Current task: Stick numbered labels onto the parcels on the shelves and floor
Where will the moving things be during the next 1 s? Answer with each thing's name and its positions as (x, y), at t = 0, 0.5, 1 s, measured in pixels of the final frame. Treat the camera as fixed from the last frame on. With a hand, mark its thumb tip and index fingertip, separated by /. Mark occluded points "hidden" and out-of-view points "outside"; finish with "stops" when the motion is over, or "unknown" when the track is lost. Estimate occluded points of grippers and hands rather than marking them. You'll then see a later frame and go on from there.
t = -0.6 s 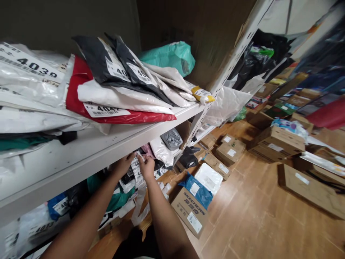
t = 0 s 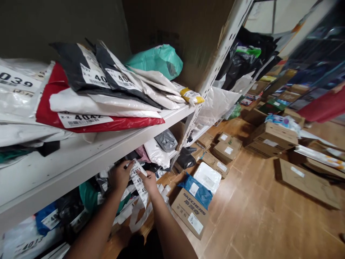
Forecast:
strip of white numbered labels: (141, 186) (156, 187) (164, 168)
white label numbered 4030: (135, 170) (131, 174) (126, 177)
left hand: (132, 161)/(130, 162) (128, 156)/(129, 149) (132, 158)/(129, 162)
right hand: (137, 171)/(142, 180) (152, 176)/(157, 185) (166, 160)/(161, 160)

